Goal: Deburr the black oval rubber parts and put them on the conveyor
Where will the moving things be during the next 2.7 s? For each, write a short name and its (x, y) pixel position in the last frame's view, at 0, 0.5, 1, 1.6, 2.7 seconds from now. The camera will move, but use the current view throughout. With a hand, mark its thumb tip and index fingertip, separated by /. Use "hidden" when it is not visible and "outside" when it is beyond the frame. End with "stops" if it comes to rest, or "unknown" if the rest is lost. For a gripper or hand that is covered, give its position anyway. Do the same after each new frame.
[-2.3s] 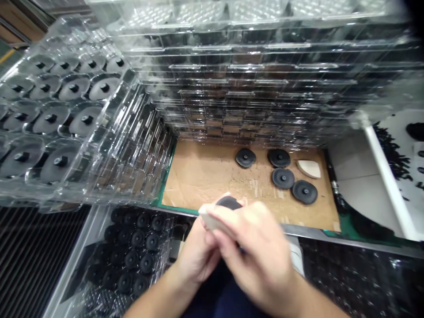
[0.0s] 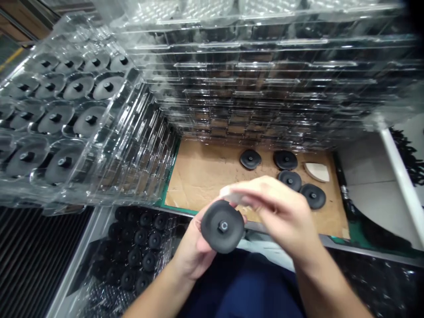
black oval rubber part: (223, 226) (215, 217) (218, 215) (213, 220) (227, 231)
cream triangular sponge pad: (230, 194) (250, 204) (196, 227) (236, 202) (240, 191)
left hand: (215, 242)/(228, 200) (209, 235)/(215, 195) (215, 228)/(222, 195) (191, 238)/(216, 194) (243, 263)/(203, 189)
right hand: (246, 199)/(226, 197) (250, 205)/(243, 193) (217, 241)/(197, 227) (237, 204)/(230, 195) (240, 235)/(234, 223)

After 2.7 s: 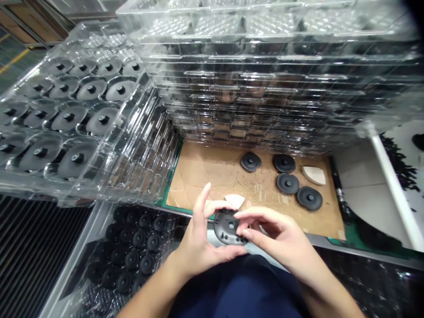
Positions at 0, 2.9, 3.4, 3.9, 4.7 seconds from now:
right hand: (242, 231)/(236, 220) (293, 183)/(275, 174) unknown

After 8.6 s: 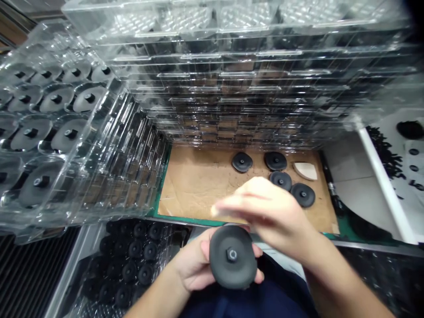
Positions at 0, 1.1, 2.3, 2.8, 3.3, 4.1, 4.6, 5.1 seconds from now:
black oval rubber part: (233, 256) (218, 230) (221, 241) (222, 242) (213, 233) (199, 220) (224, 227) (227, 229)
cream triangular sponge pad: (224, 216) (227, 259) (259, 211) (232, 223) (187, 232) (204, 249) (241, 213) (228, 195)
left hand: (234, 244)/(246, 233) (225, 242)/(226, 208) (208, 250)/(230, 213) (213, 252)/(239, 215) unknown
right hand: (235, 217)/(218, 217) (226, 249)/(207, 240) (261, 208)/(254, 198) (236, 228)/(212, 227) (225, 233)/(200, 232) (208, 245)/(189, 237) (256, 223)/(234, 217) (246, 199)/(227, 197)

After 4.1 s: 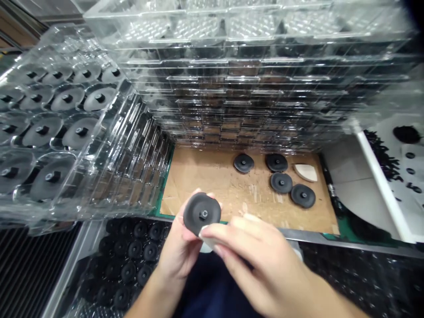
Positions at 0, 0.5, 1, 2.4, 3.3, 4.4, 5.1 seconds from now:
black oval rubber part: (202, 215) (227, 221) (230, 223) (217, 225) (211, 223) (230, 223) (211, 206)
cream triangular sponge pad: (209, 241) (243, 207) (230, 191) (214, 200) (206, 220) (268, 208) (240, 214)
left hand: (209, 226)/(208, 194) (219, 236)/(222, 194) (215, 234)/(235, 202) (202, 238)/(221, 201) (208, 226)/(214, 198) (224, 240)/(231, 199) (203, 217)/(209, 190)
right hand: (212, 236)/(194, 230) (258, 216)/(237, 211) (249, 194)/(229, 192) (229, 203)/(209, 205) (215, 230)/(198, 220) (269, 220)/(254, 205) (245, 208)/(239, 206)

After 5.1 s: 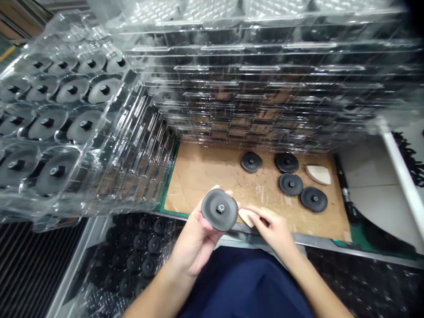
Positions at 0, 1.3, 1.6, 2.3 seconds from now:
black oval rubber part: (220, 209) (233, 240) (227, 236) (222, 224)
cream triangular sponge pad: (247, 216) (224, 209) (232, 184) (226, 195)
left hand: (211, 222)/(217, 192) (226, 247)/(243, 219) (216, 246)/(235, 208) (223, 252)/(184, 189)
right hand: (253, 211)/(246, 208) (237, 218)/(214, 214) (236, 189)/(221, 186) (241, 220)/(232, 209)

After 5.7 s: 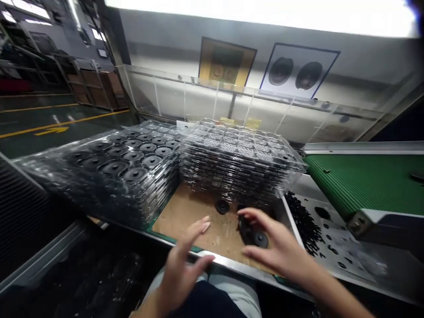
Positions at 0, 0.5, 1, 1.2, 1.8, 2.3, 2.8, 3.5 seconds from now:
black oval rubber part: (246, 230) (207, 274) (195, 223) (192, 212) (192, 207) (207, 210) (213, 209) (213, 211)
cream triangular sponge pad: (204, 225) (204, 225) (204, 225) (204, 225) (206, 222) (220, 235) (219, 234) (217, 232)
left hand: (207, 254)/(206, 229) (209, 292)/(198, 242) (189, 227)/(195, 212) (185, 212)/(192, 204) (186, 203)/(191, 202) (202, 211)/(207, 203) (207, 210)/(215, 202) (206, 204)/(222, 208)
right hand: (242, 245)/(241, 213) (212, 305)/(211, 254) (219, 246)/(222, 223) (220, 236)/(217, 227) (206, 225)/(204, 221) (219, 234)/(216, 232) stops

